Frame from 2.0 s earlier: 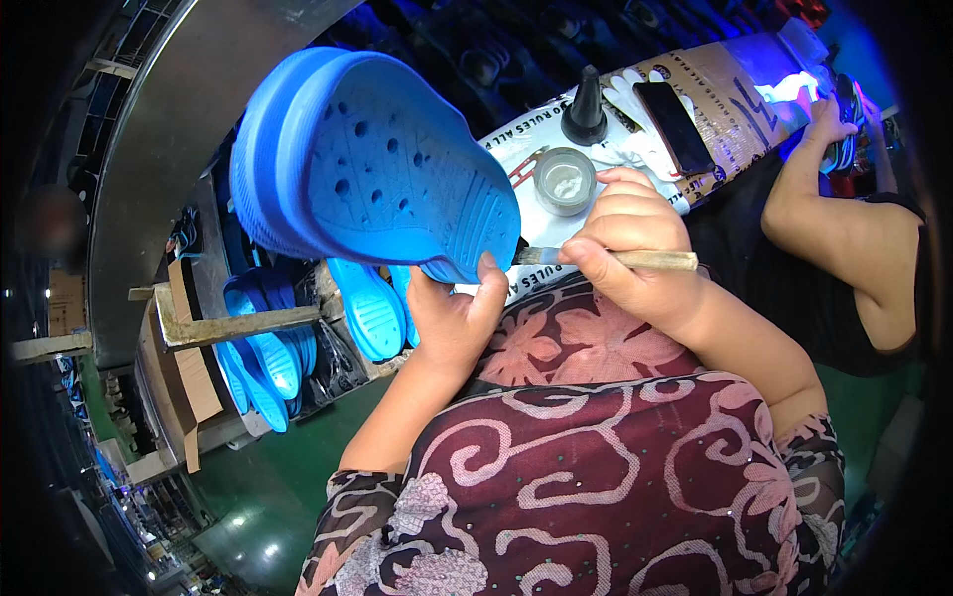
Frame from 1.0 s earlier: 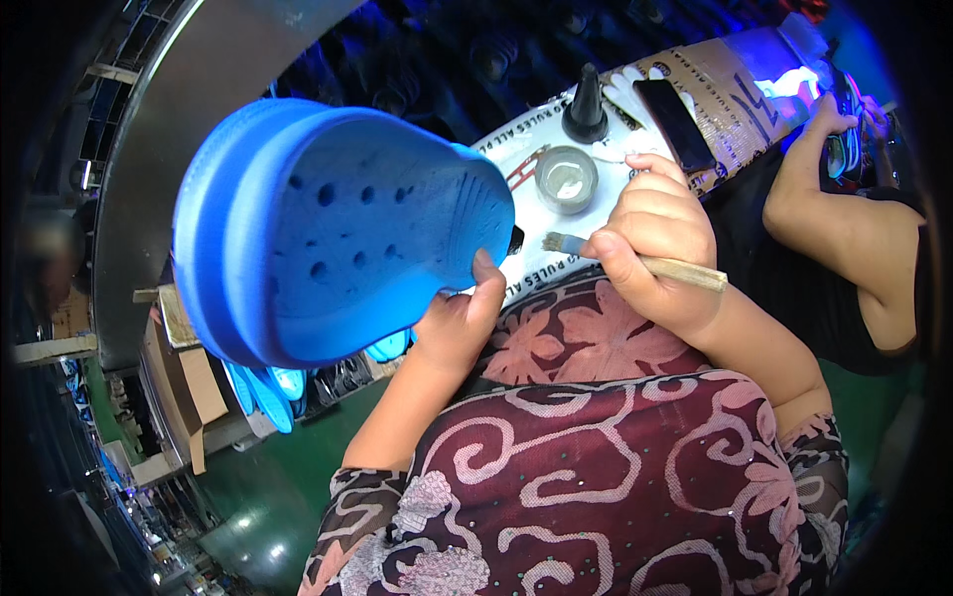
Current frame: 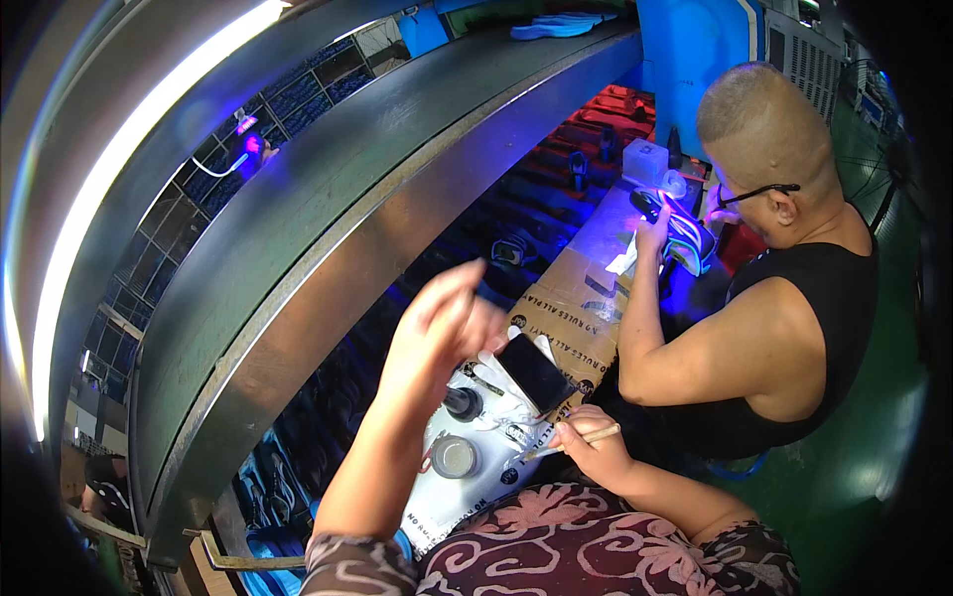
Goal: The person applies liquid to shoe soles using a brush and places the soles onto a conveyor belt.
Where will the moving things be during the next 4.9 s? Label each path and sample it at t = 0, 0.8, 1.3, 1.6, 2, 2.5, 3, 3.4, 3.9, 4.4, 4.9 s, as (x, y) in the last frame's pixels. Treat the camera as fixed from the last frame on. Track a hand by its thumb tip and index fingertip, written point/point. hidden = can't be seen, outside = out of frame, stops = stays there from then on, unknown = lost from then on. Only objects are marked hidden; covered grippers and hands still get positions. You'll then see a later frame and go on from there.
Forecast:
wooden-handled brush: (578, 441) (522, 473) (509, 482) (480, 487) (440, 531) (440, 533) (447, 533) (446, 532) (439, 529) (516, 489) (583, 439)
blue shoe sole: (336, 581) (336, 581) (310, 561) (285, 556) (299, 538) (308, 530) (318, 526) (320, 524) (340, 518) (306, 513) (518, 35)
left hand: (467, 305)/(482, 268) (360, 568)/(348, 565) (342, 557)/(350, 547) (358, 552)/(336, 536) (387, 542)/(351, 524) (391, 543)/(355, 526) (394, 542)/(366, 534) (393, 541)/(365, 533) (393, 541)/(369, 529) (342, 562)/(330, 511) (448, 52)/(483, 66)
right hand: (558, 429)/(560, 442) (503, 459)/(506, 476) (494, 462)/(499, 481) (463, 467)/(467, 487) (412, 528)/(431, 533) (414, 527)/(435, 530) (420, 536)/(441, 532) (420, 534)/(440, 532) (413, 526)/(430, 528) (486, 478)/(493, 492) (566, 422)/(561, 441)

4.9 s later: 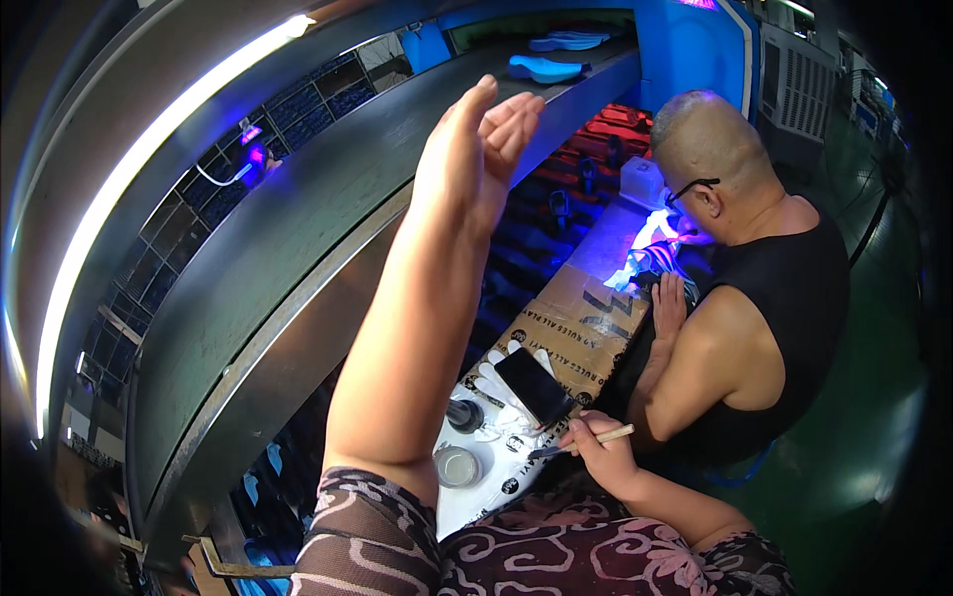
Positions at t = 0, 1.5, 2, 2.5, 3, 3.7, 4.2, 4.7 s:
wooden-handled brush: (587, 443) (476, 452) (473, 473) (447, 522) (449, 517) (439, 525) (439, 526) (466, 508)
blue shoe sole: hidden (383, 540) (337, 487) (335, 478) (335, 476) (329, 516) (328, 517) (308, 494)
left hand: (484, 80)/(511, 93) (386, 562)/(391, 557) (388, 529)/(365, 510) (398, 531)/(370, 514) (395, 529)/(368, 512) (396, 531)/(380, 520) (397, 535)/(362, 509) (383, 524)/(356, 507)
right hand: (571, 426)/(565, 444) (454, 453)/(467, 456) (460, 453)/(460, 469) (423, 517)/(440, 523) (425, 513)/(440, 516) (412, 524)/(430, 524) (412, 523)/(433, 525) (439, 501)/(458, 509)

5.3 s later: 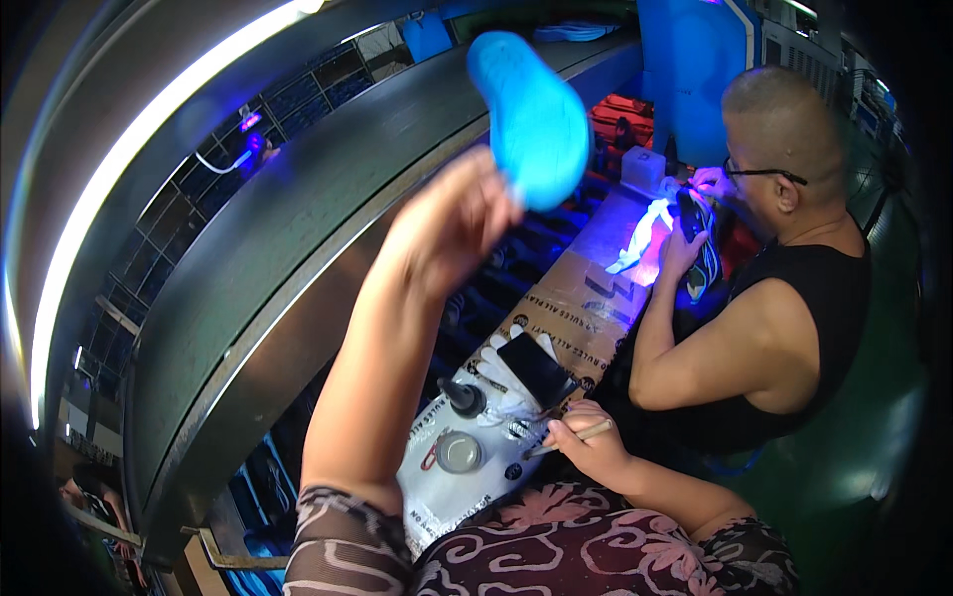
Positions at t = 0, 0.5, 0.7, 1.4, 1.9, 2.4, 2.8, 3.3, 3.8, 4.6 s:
wooden-handled brush: (572, 438) (565, 436) (543, 449) (512, 468) (493, 494) (469, 513) (466, 521) (456, 522) (462, 518) (549, 460)
blue shoe sole: (529, 119) (573, 37) stops
blue shoe sole: (342, 538) (350, 538) (352, 538) (329, 513) (351, 464) (353, 463) (349, 463) (349, 474) (346, 457) (383, 473)
left hand: (484, 164)/(498, 170) (402, 432)/(387, 405) (344, 552)/(318, 541) (365, 542)/(354, 532) (396, 516)/(375, 500) (404, 531)/(376, 513) (407, 528)/(377, 511) (408, 531)/(383, 517) (411, 527)/(377, 512) (401, 535)/(392, 516)
right hand: (551, 428)/(554, 442) (552, 425)/(554, 439) (528, 438)/(527, 454) (494, 455)/(495, 473) (472, 474)/(479, 492) (441, 505)/(458, 513) (439, 517)/(457, 522) (434, 516)/(452, 522) (439, 512)/(455, 513) (558, 432)/(539, 459)

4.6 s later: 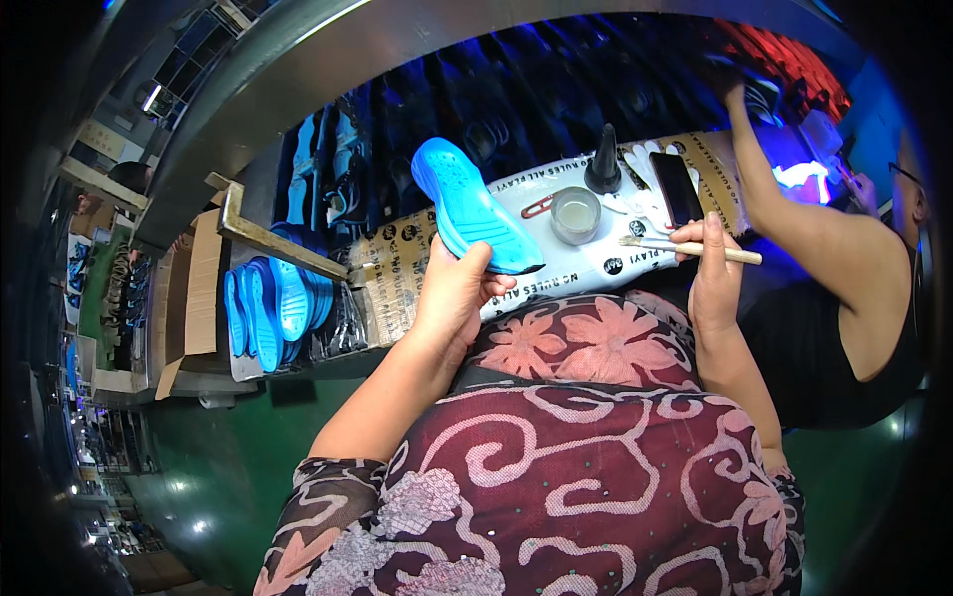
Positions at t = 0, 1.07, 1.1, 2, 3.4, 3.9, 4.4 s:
wooden-handled brush: (691, 249) (846, 58) hidden outside hidden outside outside
right hand: (717, 222)/(679, 244) (884, 116)/(854, 82) unknown

